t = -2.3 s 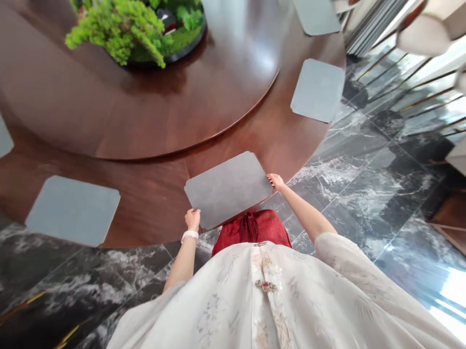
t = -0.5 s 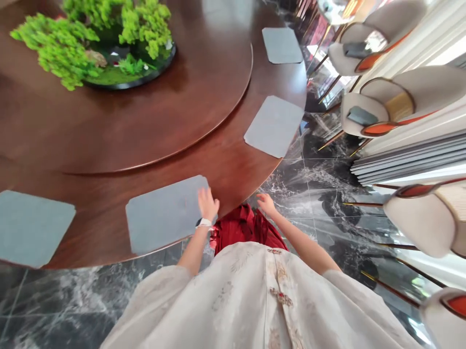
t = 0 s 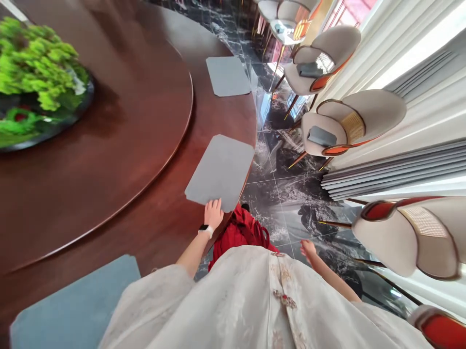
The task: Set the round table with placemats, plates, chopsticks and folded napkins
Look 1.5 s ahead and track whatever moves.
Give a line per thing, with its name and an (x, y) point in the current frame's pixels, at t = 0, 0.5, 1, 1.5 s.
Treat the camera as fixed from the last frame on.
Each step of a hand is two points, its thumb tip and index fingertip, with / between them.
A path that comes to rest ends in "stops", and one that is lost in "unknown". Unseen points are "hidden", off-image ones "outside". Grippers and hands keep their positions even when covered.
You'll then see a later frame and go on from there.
bunch of grey placemats: (321, 137) (321, 137) (321, 137) (301, 99)
left hand: (220, 210)/(222, 198) (255, 153)/(254, 149) (282, 124)/(281, 124) (293, 78)/(298, 70)

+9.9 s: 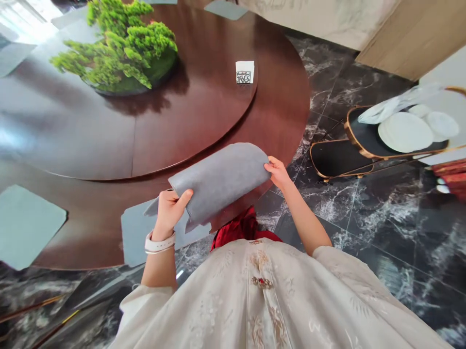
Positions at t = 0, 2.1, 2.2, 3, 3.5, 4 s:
bunch of grey placemats: (218, 181) hidden hidden (318, 36) (304, 63) (338, 42)
grey placemat: hidden hidden hidden hidden (292, 52) (284, 39)
right hand: (263, 167)/(263, 166) (289, 146)/(290, 148) (296, 131)/(296, 135) (326, 25)/(320, 28) (305, 53)/(302, 50) (296, 34)/(297, 30)

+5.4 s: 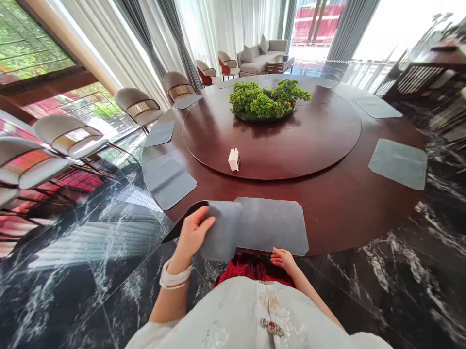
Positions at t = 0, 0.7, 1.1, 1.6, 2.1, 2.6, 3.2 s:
bunch of grey placemats: (215, 229) outside (446, 219) outside outside outside outside
left hand: (215, 219)/(213, 217) (415, 247)/(416, 249) unknown

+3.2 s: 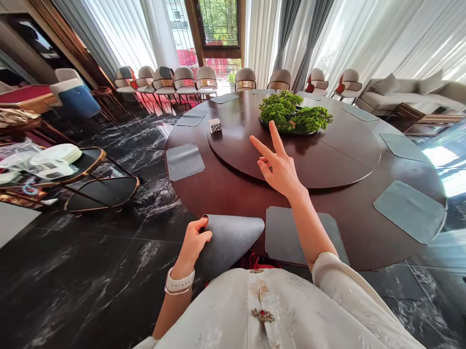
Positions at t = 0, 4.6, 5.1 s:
bunch of grey placemats: (227, 242) (155, 175) (156, 172)
grey placemat: (184, 161) (189, 175) (192, 176)
left hand: (208, 236)/(206, 236) (171, 163)/(175, 160) (173, 163)/(176, 162)
right hand: (261, 163)/(252, 136) (191, 195)/(194, 192) (196, 199)/(201, 199)

